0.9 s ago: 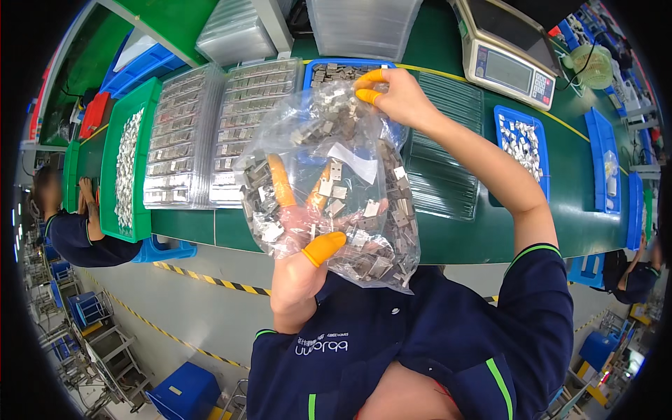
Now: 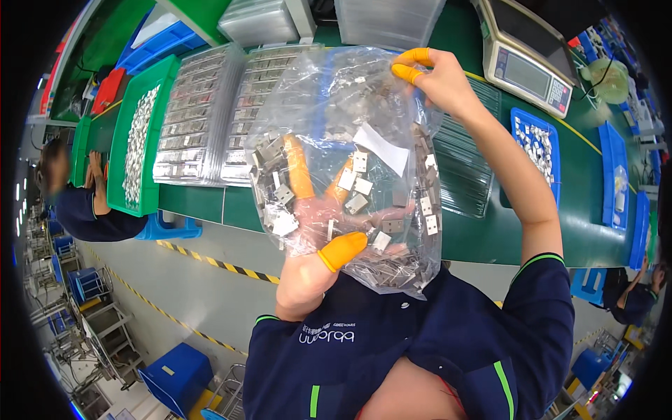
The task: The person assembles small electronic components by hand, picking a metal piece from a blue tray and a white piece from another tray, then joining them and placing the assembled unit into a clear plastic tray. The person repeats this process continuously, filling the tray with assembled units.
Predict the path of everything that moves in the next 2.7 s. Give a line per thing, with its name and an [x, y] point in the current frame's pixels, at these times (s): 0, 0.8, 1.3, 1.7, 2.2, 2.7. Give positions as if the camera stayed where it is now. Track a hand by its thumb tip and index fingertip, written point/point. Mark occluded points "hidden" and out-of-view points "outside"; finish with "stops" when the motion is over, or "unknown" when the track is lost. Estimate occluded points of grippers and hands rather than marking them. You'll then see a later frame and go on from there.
clear plastic bag of metal pieces: [344, 173] [404, 117] [548, 143] [597, 187] [612, 211] [628, 166]
left hand: [356, 244]/[349, 204] [406, 209]/[369, 150] [395, 138]/[445, 108] [544, 206]/[556, 174] [574, 183]/[576, 162] [462, 391]/[545, 336]
right hand: [395, 70]/[395, 67] [526, 13]/outside unknown

